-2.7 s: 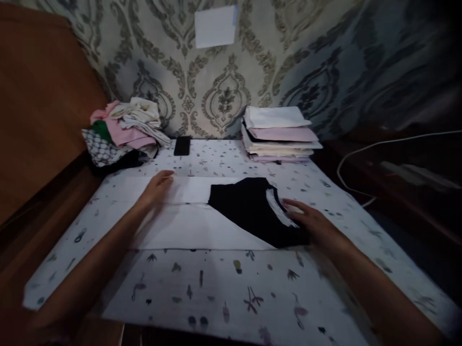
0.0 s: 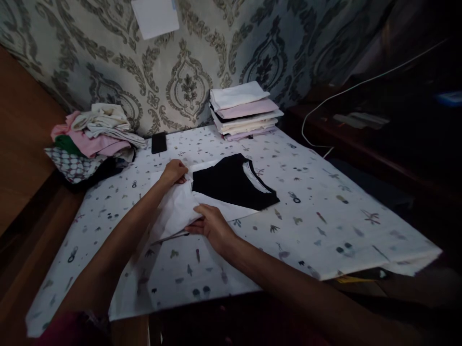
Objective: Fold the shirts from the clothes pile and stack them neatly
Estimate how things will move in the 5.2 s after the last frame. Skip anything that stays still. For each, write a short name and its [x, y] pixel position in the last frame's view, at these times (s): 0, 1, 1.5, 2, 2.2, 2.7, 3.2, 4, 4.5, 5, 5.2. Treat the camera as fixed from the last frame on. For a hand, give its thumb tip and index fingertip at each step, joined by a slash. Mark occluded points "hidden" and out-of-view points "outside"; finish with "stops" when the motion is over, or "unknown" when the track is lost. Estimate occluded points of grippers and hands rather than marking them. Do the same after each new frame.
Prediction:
black and white T-shirt: [208, 195] [211, 193] [211, 192] [214, 202] [213, 203] [213, 198] [213, 200] [211, 202] [205, 197] stops
left hand: [188, 172]/[187, 169] [184, 186]/[198, 190] [186, 188]/[187, 186] [189, 184]/[191, 183] [186, 187]/[187, 178] [176, 194]/[184, 189] [157, 172]/[156, 173] [148, 179]/[151, 178] [153, 239]/[149, 235] [150, 239]/[154, 229] [147, 243]/[151, 228]
right hand: [191, 209]/[187, 208] [195, 218]/[189, 196] [201, 211]/[198, 201] [199, 188]/[191, 191] [191, 174]/[184, 172] [184, 169]/[181, 164] [174, 181]/[176, 169] [175, 181]/[176, 168] [165, 242]/[165, 239] [168, 233]/[169, 235] [168, 238]/[169, 237]

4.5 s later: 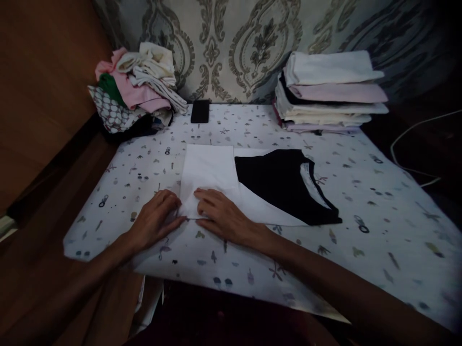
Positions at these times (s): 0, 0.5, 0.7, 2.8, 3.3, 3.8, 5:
black and white T-shirt: [247, 188] [247, 188] [250, 187] [305, 185] [280, 190] [278, 190] [289, 189]
left hand: [184, 216]/[180, 210] [177, 212]/[184, 204] [175, 217]/[182, 203] [328, 188]/[310, 164] [262, 138]/[261, 131] [264, 142]/[264, 146] [253, 226]/[255, 230]

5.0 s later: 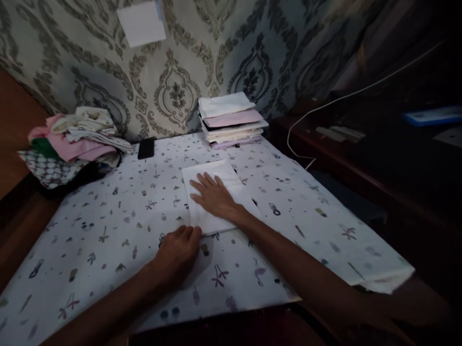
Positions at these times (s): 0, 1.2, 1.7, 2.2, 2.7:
left hand: [192, 238]/[197, 242] [219, 173]/[220, 161] [246, 178]/[245, 164] [220, 223]/[218, 205] [200, 215]/[199, 212]
right hand: [192, 195]/[191, 181] [185, 247]/[179, 218] [202, 222]/[203, 231] [212, 172]/[206, 165] [217, 171]/[217, 166]

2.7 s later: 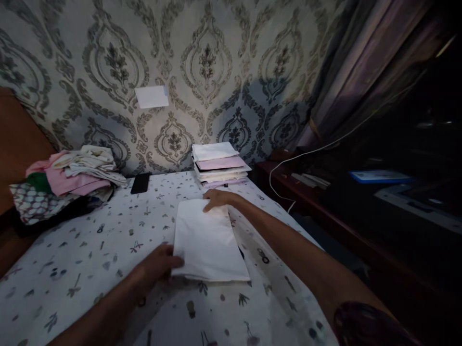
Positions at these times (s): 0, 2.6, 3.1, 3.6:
black and white T-shirt: [207, 240] [218, 155] stops
cream lace-trimmed top: [88, 156] [88, 156] [94, 154] [38, 106]
left hand: [185, 263]/[184, 259] [105, 166]/[108, 165] [86, 151]/[89, 152] outside/[16, 56]
right hand: [205, 212]/[206, 207] [230, 171]/[230, 172] unknown

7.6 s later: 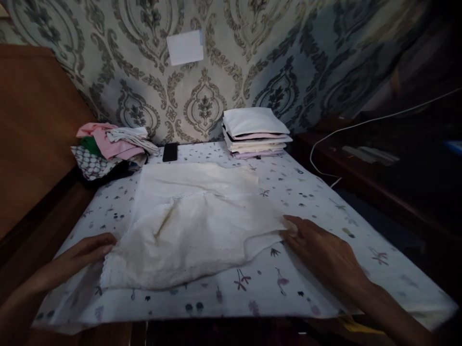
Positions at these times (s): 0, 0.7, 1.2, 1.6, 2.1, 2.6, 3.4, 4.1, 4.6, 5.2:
cream lace-trimmed top: [196, 223] [199, 221] [194, 220] [197, 219] [197, 218] [188, 221] [186, 220] [195, 209] [195, 212] [186, 220]
left hand: [110, 245]/[113, 245] [154, 190]/[159, 194] [143, 196]/[148, 200] [143, 190]/[147, 191] [159, 202]/[157, 204] [137, 198]/[134, 206] [146, 196]/[152, 195] [148, 248]/[161, 244] [155, 256]/[155, 266] [208, 216]/[210, 199]
right hand: [287, 231]/[280, 220] [237, 171]/[234, 166] [223, 170]/[224, 171] [209, 162]/[208, 161] [182, 180]/[181, 180] [158, 183]/[158, 183] [160, 185]/[155, 186] [179, 233]/[174, 231] [224, 261]/[224, 271] [241, 210]/[237, 210]

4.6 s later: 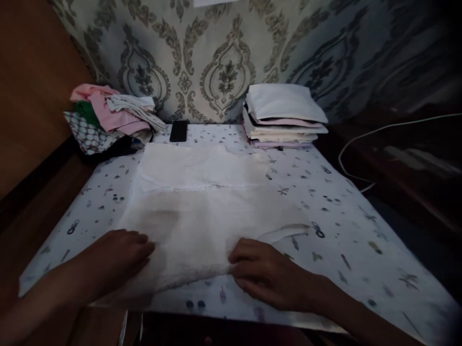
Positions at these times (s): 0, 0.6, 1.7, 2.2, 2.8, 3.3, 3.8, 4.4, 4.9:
cream lace-trimmed top: [206, 207] [195, 214] [196, 208] [198, 206] [198, 203] [195, 205] [195, 216] [191, 207] [191, 212]
left hand: [157, 251]/[157, 260] [219, 212]/[224, 192] [161, 150]/[162, 149] [171, 151]/[173, 145] [152, 141]/[154, 141] [160, 143]/[162, 138] [150, 171]/[151, 159] [138, 276]/[155, 250] unknown
right hand: [237, 269]/[235, 279] [261, 211]/[255, 210] [201, 175]/[197, 166] [200, 169]/[196, 163] [214, 145]/[212, 146] [217, 143]/[215, 145] [194, 165]/[190, 161] [260, 257]/[252, 238] [249, 264]/[254, 268]

